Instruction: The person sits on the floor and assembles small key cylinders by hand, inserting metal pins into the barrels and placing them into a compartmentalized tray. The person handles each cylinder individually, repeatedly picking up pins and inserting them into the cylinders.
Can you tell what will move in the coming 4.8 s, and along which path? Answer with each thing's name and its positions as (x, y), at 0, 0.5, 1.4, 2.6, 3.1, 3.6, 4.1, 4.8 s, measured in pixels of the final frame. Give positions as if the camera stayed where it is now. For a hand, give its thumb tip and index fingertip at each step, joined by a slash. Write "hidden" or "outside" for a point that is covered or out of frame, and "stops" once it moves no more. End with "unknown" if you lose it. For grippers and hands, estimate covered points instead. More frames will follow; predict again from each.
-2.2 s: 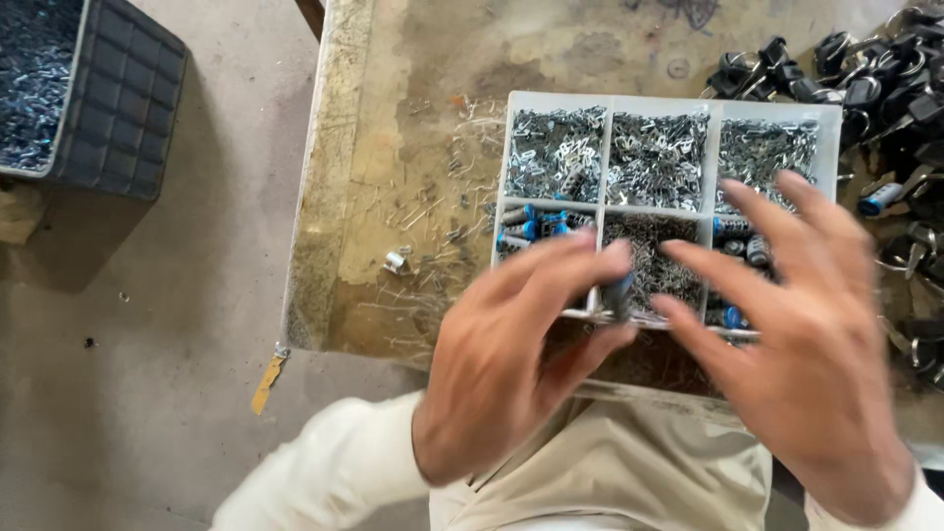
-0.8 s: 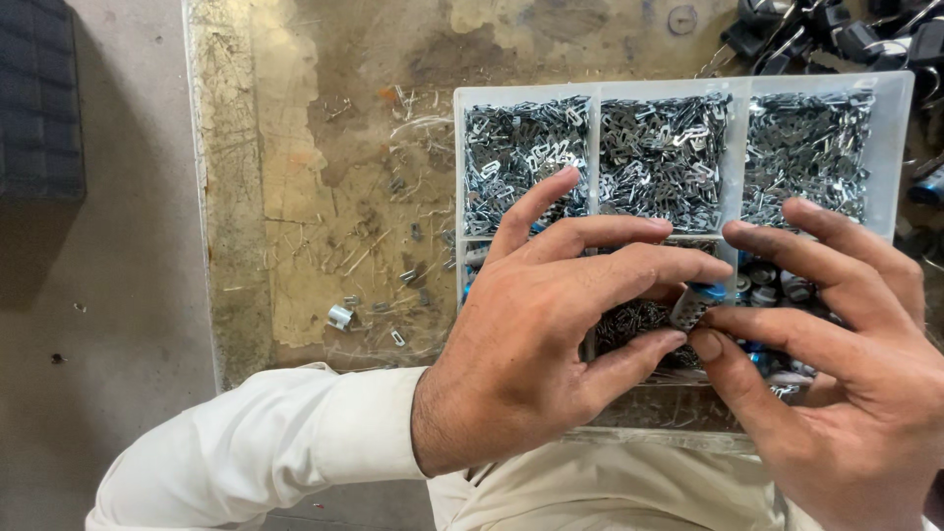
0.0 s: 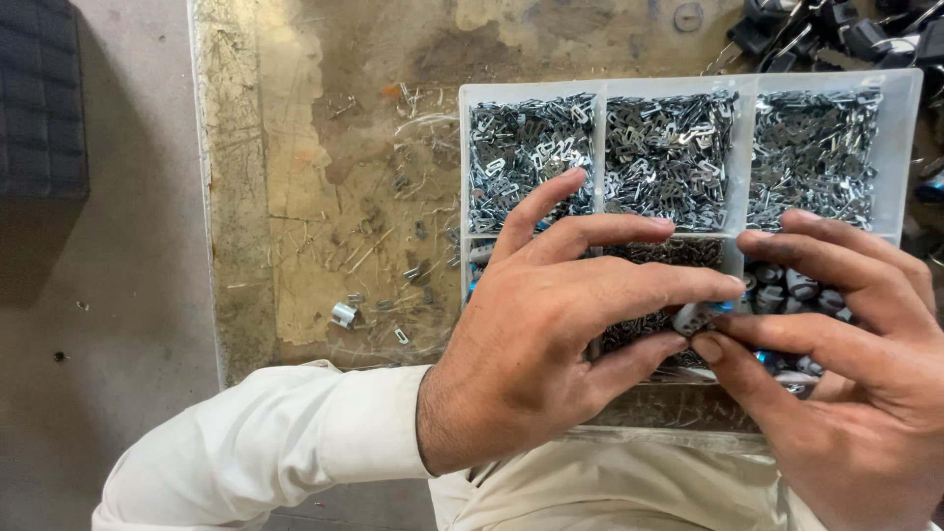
grey lock cylinder with blue cap: (699, 314) (702, 307) (703, 315) (690, 325) (689, 331) (691, 332) (691, 323) (689, 308)
left hand: (678, 354)/(735, 286) (681, 356)/(729, 275) (671, 343)/(742, 285) (680, 375)/(704, 297) (684, 379)/(706, 298) (684, 383)/(706, 298) (672, 368)/(711, 288) (677, 351)/(712, 273)
right hand: (707, 349)/(727, 314) (721, 328)/(738, 312) (709, 340)/(729, 312) (728, 322)/(736, 324) (720, 318)/(732, 322) (717, 323)/(730, 331) (714, 341)/(737, 339) (710, 326)/(739, 305)

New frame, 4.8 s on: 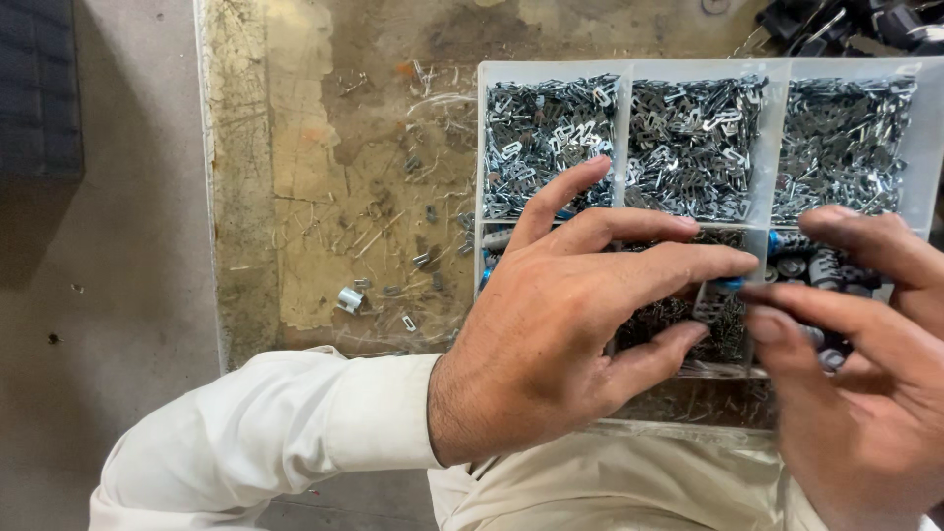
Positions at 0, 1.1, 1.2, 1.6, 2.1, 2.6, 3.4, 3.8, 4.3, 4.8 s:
grey lock cylinder with blue cap: (717, 301) (713, 301) (713, 304) (716, 303) (717, 305) (719, 307) (634, 447) outside outside outside
left hand: (701, 346)/(744, 264) (697, 348)/(733, 268) (698, 349)/(734, 270) (694, 347)/(739, 271) (687, 344)/(744, 277) (692, 343)/(754, 276) (627, 488)/(661, 441) outside outside outside
right hand: (734, 319)/(765, 298) (730, 329)/(748, 317) (731, 333)/(750, 321) (731, 332)/(753, 323) (729, 332)/(754, 323) (722, 337)/(752, 322) outside outside outside (904, 476)/(937, 442)

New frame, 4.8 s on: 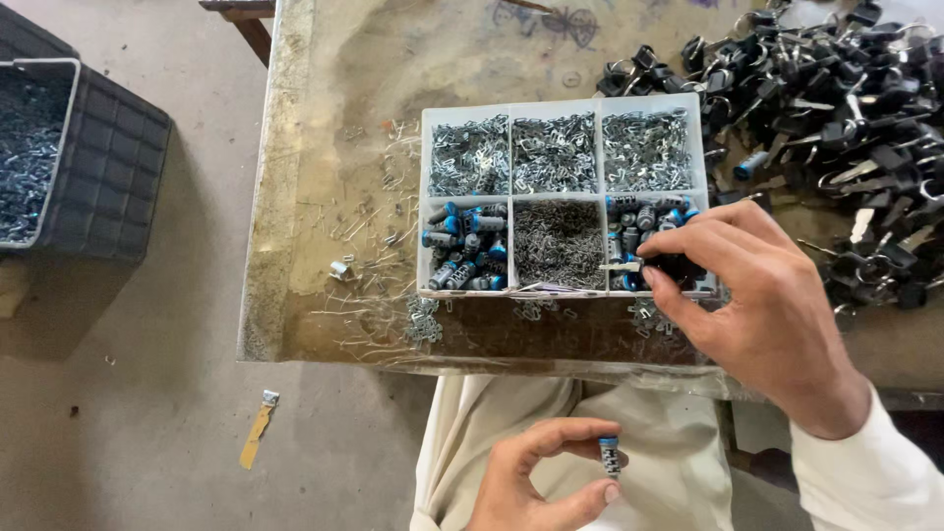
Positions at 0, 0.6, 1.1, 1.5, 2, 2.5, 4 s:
grey lock cylinder with blue cap: (609, 456) (538, 392) (433, 372) (456, 373) (535, 383) (552, 388) (545, 388)
black-headed keys on a ring: (664, 268) (582, 253) stops
left hand: (606, 493)/(608, 433) (544, 416)/(538, 367) (442, 395)/(433, 352) (465, 396)/(454, 355) (538, 410)/(533, 359) (552, 414)/(550, 361) (547, 413)/(543, 362)
right hand: (651, 279)/(652, 247) (609, 325)/(610, 309) (467, 355)/(441, 313) (494, 376)/(482, 347) (563, 398)/(570, 378) (568, 390)/(569, 370) (564, 396)/(571, 377)

